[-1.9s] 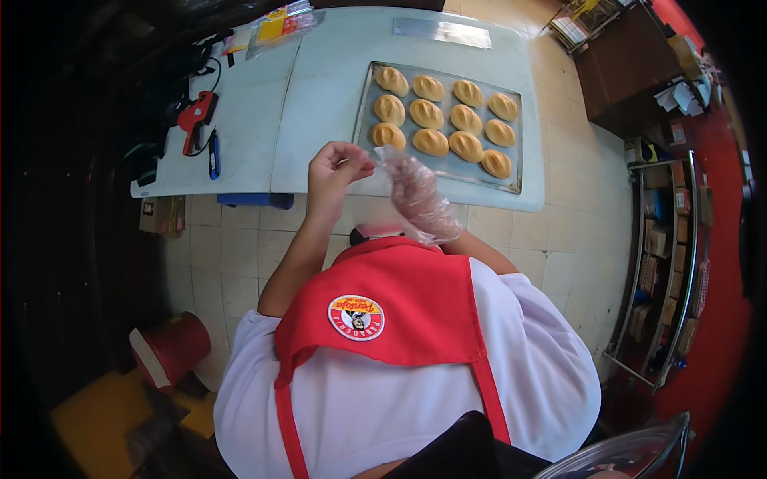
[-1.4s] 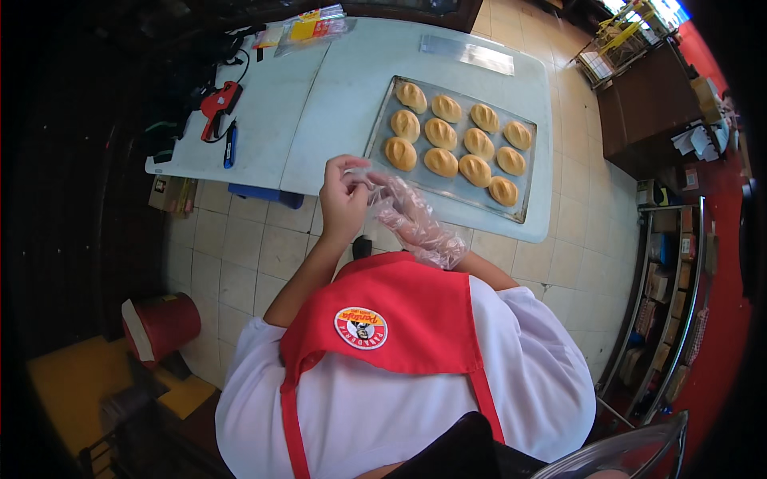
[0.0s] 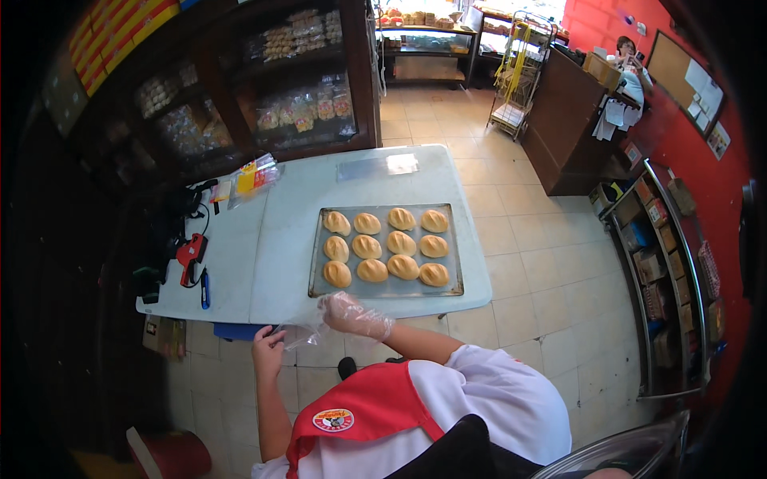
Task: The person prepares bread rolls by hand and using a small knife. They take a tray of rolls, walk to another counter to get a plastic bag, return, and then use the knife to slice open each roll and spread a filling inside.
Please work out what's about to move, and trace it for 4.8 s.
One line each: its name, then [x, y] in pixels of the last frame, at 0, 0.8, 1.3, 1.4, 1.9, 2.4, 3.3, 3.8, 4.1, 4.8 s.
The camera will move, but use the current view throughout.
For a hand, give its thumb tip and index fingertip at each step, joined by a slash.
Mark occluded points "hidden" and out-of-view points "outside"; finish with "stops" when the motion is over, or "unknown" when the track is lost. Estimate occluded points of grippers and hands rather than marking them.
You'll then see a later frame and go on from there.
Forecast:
clear plastic bag: [302, 328] [283, 331] [251, 328] [247, 319] [262, 307] [282, 305] [253, 297] [196, 314] [223, 336] [287, 384]
left hand: [282, 345]/[282, 332] [262, 344]/[256, 308] [235, 336]/[220, 306] [243, 331]/[231, 299] [253, 322]/[241, 294] [295, 348]/[300, 326] [230, 325]/[225, 288] [178, 332]/[172, 303] [208, 356]/[195, 327] [275, 404]/[265, 384]
right hand: [329, 312]/[326, 310] [294, 349]/[287, 343] [282, 351]/[275, 340] [282, 343]/[279, 333] [276, 325]/[265, 302] [269, 305]/[257, 274] [250, 316]/[252, 311] [395, 300]/[388, 290] [448, 257]/[456, 237] [399, 223]/[394, 210]

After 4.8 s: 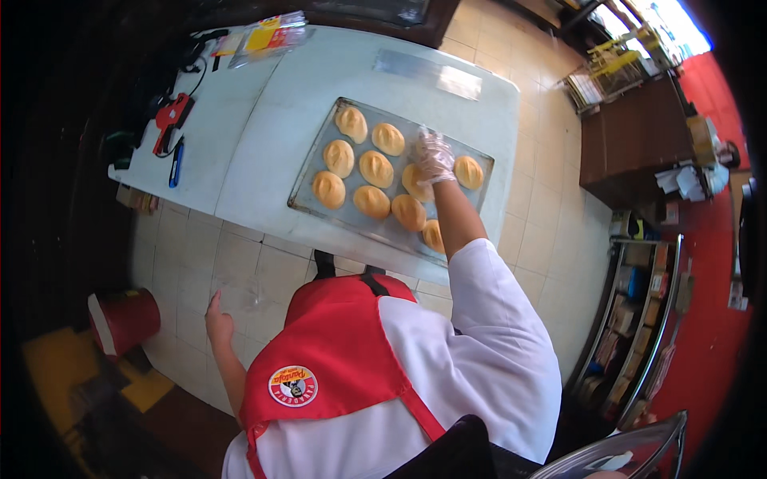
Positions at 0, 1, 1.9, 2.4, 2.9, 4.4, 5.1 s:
clear plastic bag: [240, 293] [221, 264] [207, 264] [208, 245] [207, 257] [199, 240] [204, 242]
oval golden bread roll: [425, 148] [422, 154] [402, 176] [397, 187] [397, 187] [353, 182] [347, 180]
oval golden bread roll: [351, 123] [351, 123] [351, 123] [351, 123] [366, 97] hidden hidden
left hand: [223, 315]/[217, 289] [204, 296]/[198, 270] [196, 298]/[187, 275] [197, 283]/[188, 258] [195, 290]/[185, 266] [188, 261]/[181, 234] [191, 262]/[182, 235]
right hand: [423, 147]/[423, 129] [430, 164]/[432, 148] [394, 170]/[390, 157] [400, 144]/[397, 138] [358, 108]/[378, 94] [349, 189]/[367, 146] [344, 190]/[357, 152]

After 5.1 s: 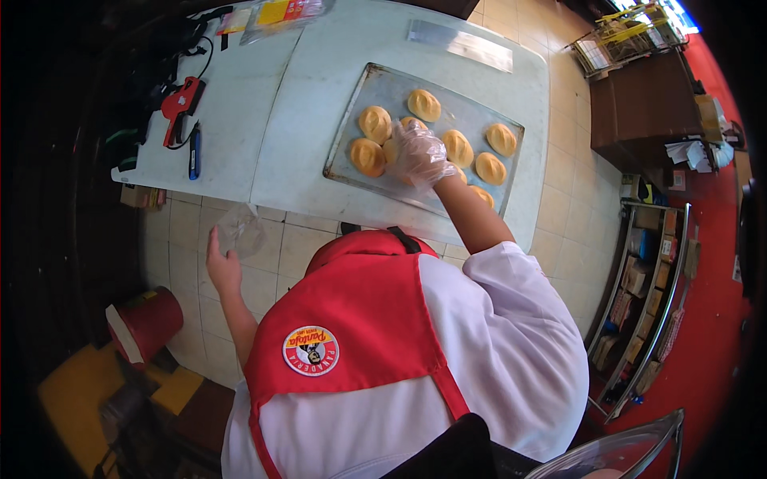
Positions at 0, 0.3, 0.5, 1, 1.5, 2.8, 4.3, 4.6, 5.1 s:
clear plastic bag: [241, 231] [230, 231] [234, 231] [238, 146] [298, 139] [316, 101] hidden hidden hidden
oval golden bread roll: [393, 152] [427, 146] [428, 147] [410, 138] [427, 145] [432, 140] [432, 140] hidden hidden
left hand: [227, 254]/[212, 226] [221, 257]/[206, 230] [217, 251]/[201, 225] [238, 206]/[209, 181] [296, 199]/[291, 172] [272, 169]/[285, 169] [515, 247]/[512, 232] [564, 224]/[561, 212] [626, 261]/[627, 256]
right hand: [391, 163]/[400, 124] [450, 140]/[437, 125] [459, 141]/[440, 127] [412, 159]/[421, 116] [419, 153]/[439, 114] [439, 150]/[482, 129] [544, 329]/[539, 329] [569, 329]/[568, 330] [588, 330]/[585, 331]

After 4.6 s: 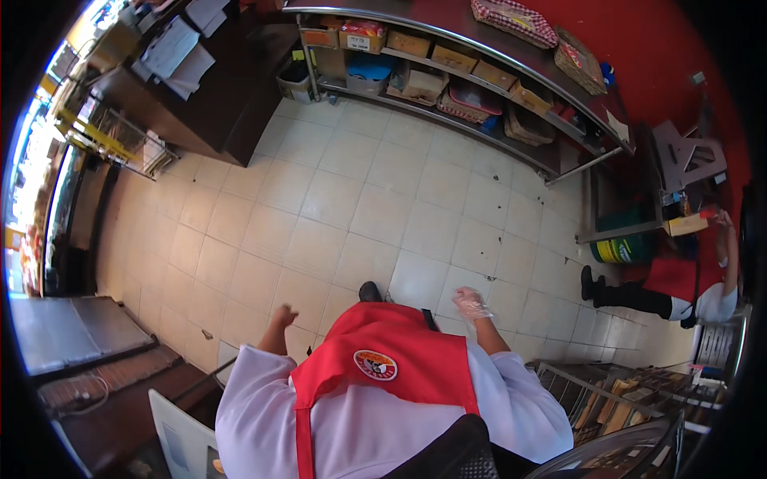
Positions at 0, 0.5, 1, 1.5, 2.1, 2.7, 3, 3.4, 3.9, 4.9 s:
left hand: [303, 311]/[293, 304] [378, 139]/[374, 130] [400, 101]/[395, 98] [394, 112]/[389, 110] [389, 113]/[384, 112] [386, 115]/[382, 114] [386, 114]/[382, 114] [383, 104]/[379, 105] [381, 91]/[380, 92] [353, 215]/[344, 211]
right hand: [453, 300]/[457, 293] [476, 229]/[479, 228] [450, 226]/[457, 230] [455, 197]/[460, 203] [452, 194]/[458, 201] [451, 211]/[456, 217] [446, 215]/[453, 218] [457, 184]/[463, 186] [468, 172]/[469, 168] [353, 194]/[345, 194]

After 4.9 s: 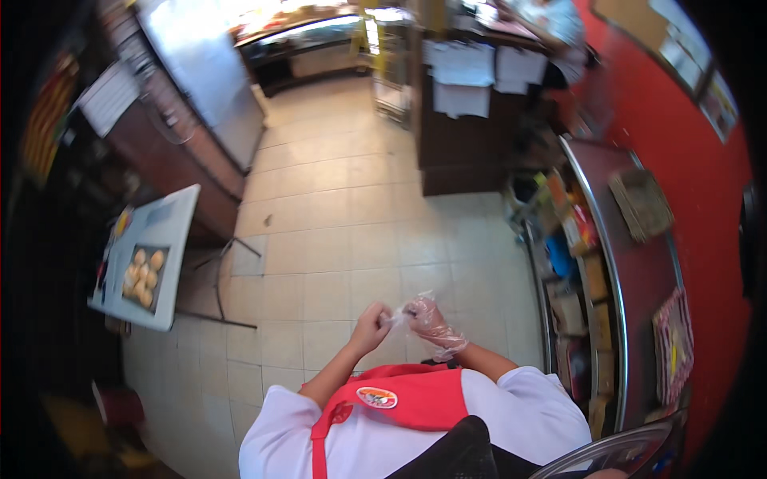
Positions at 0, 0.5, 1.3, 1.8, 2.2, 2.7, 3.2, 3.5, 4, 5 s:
blue utility knife: hidden [102, 298] [102, 298] [102, 298] [102, 298] [102, 298] [102, 298] [102, 298] [109, 304] [106, 282]
left hand: [386, 324]/[386, 316] [214, 397]/[213, 391] [115, 380]/[115, 365] [110, 368]/[115, 362] [102, 352]/[108, 345] [87, 323]/[92, 317] [79, 307]/[77, 304] [81, 315]/[85, 315] [102, 322]/[104, 319] [108, 279]/[121, 272]
right hand: [406, 315]/[402, 309] [208, 393]/[206, 389] [132, 385]/[129, 383] [116, 387]/[113, 387] [103, 360]/[103, 359] [91, 341]/[92, 341] [90, 339]/[90, 338] [92, 322]/[92, 319] [111, 306]/[115, 304] [109, 296]/[115, 288]

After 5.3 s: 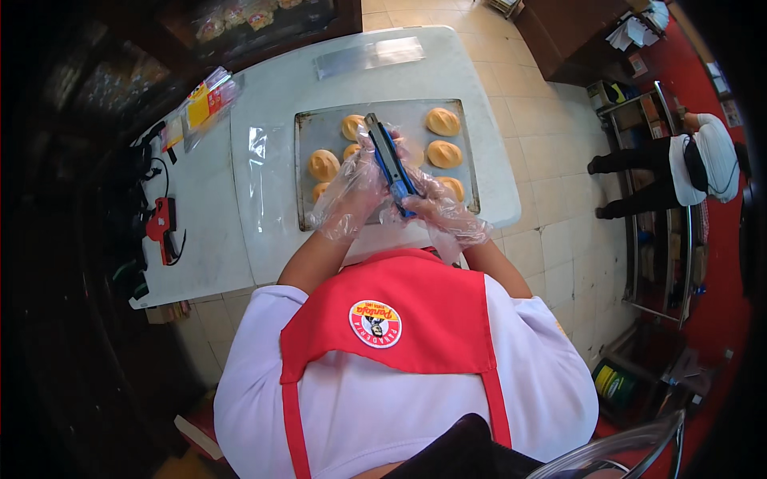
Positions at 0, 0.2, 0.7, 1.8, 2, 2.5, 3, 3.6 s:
blue utility knife: [391, 165] [394, 163] [433, 177] [442, 156] [446, 145] [419, 125] [428, 151] [433, 141]
oval golden bread roll: [379, 169] [379, 169] [379, 169] [358, 148] [359, 134] [378, 129] [371, 132] [377, 136]
left hand: [361, 135]/[394, 134] [365, 140]/[391, 138] [422, 161]/[416, 163] [318, 145]/[350, 129] [322, 129]/[346, 117] [354, 124]/[372, 112] [338, 127]/[360, 118] [348, 126]/[368, 118]
right hand: [405, 194]/[394, 179] [405, 189]/[400, 187] [432, 178]/[425, 179] [440, 164]/[429, 148] [440, 157]/[430, 134] [409, 131]/[402, 121] [420, 161]/[432, 155] [420, 149]/[437, 144]

